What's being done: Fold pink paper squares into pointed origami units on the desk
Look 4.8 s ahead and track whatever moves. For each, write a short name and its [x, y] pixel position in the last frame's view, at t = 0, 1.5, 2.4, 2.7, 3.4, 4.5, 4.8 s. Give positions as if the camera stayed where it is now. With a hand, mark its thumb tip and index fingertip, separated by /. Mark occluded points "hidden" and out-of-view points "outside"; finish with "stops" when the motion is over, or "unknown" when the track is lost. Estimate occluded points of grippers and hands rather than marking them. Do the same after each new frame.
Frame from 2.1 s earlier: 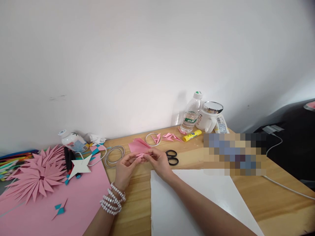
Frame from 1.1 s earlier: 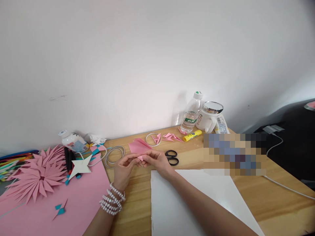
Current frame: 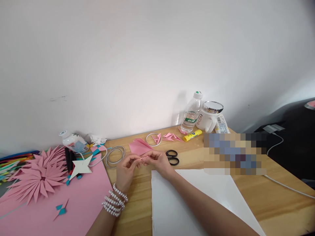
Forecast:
right hand: [143, 160]/[143, 159] [142, 161]/[142, 162] [142, 161]/[143, 165] [142, 160]/[144, 159] [143, 159]/[145, 160] [144, 157]/[144, 155] [144, 158]/[144, 153]

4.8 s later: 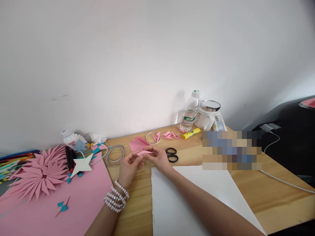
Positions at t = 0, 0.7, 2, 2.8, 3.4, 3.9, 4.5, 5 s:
pointed pink origami unit: [143, 153] [144, 151] [167, 138] stops
pink paper square: [139, 145] [139, 145] [138, 147] [136, 148] [143, 146] [141, 154] [141, 158] [143, 156]
left hand: [143, 156]/[142, 153] [143, 156]/[143, 157] [134, 156]/[137, 152] [132, 155]/[134, 152] [132, 153]/[134, 147] [138, 154]/[139, 148] [137, 156]/[137, 152] [136, 158]/[140, 157]
right hand: [144, 155]/[144, 150] [146, 151]/[146, 148] [149, 149]/[147, 147] [149, 153]/[143, 148] [149, 149]/[146, 144] [147, 154]/[143, 148] [148, 152]/[147, 146] [147, 150]/[148, 146]

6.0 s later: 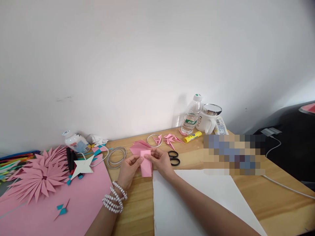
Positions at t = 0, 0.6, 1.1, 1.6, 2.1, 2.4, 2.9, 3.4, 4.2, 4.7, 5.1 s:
left hand: [144, 158]/[145, 156] [144, 160]/[144, 156] [144, 160]/[144, 157] [143, 158]/[142, 157] [143, 158]/[142, 156] [143, 158]/[142, 156] [143, 158]/[142, 158] [142, 157]/[142, 158] [140, 157]/[140, 162] [143, 158]/[143, 165] [147, 160]/[148, 162]
right hand: [146, 156]/[147, 151] [146, 156]/[146, 157] [146, 157]/[148, 160] [146, 158]/[147, 159] [145, 159]/[149, 161] [145, 158]/[150, 160] [145, 158]/[148, 160] [145, 159]/[148, 161] [145, 158]/[147, 161] [146, 156]/[149, 161] [147, 154]/[151, 160]

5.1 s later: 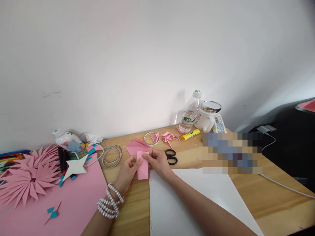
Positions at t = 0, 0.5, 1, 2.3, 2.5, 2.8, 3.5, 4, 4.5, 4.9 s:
left hand: [143, 160]/[144, 162] [144, 161]/[146, 160] [145, 163]/[147, 156] [147, 166]/[146, 157] [147, 167]/[147, 158] [147, 167]/[146, 158] [142, 161]/[141, 162] stops
right hand: [144, 154]/[148, 160] [144, 153]/[148, 159] [145, 153]/[148, 158] [145, 153]/[148, 159] [145, 152]/[148, 159] [144, 153]/[148, 160] [147, 150]/[148, 155] [143, 159]/[143, 156] [146, 159]/[145, 155] [148, 152]/[147, 149]

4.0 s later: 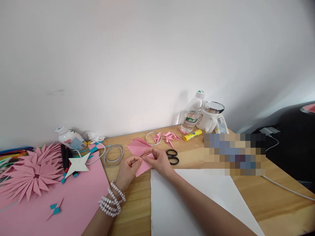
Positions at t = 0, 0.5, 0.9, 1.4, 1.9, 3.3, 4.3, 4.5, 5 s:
pink paper square: [144, 165] [143, 165] [144, 162] [147, 157] [148, 155] [143, 153] [141, 155] [141, 158] [140, 158]
left hand: [144, 161]/[145, 163] [141, 162]/[143, 164] [143, 160]/[143, 163] [141, 160]/[142, 163] [139, 155]/[139, 156] [141, 159]/[141, 150] [137, 154]/[138, 156] [141, 159]/[141, 158] [139, 158]/[138, 156]
right hand: [144, 158]/[145, 155] [148, 158]/[146, 154] [150, 151]/[149, 149] [149, 151]/[153, 146] [152, 149]/[155, 144] [147, 153]/[147, 149] [148, 152]/[145, 153] [145, 155]/[143, 154] [150, 151]/[149, 146]

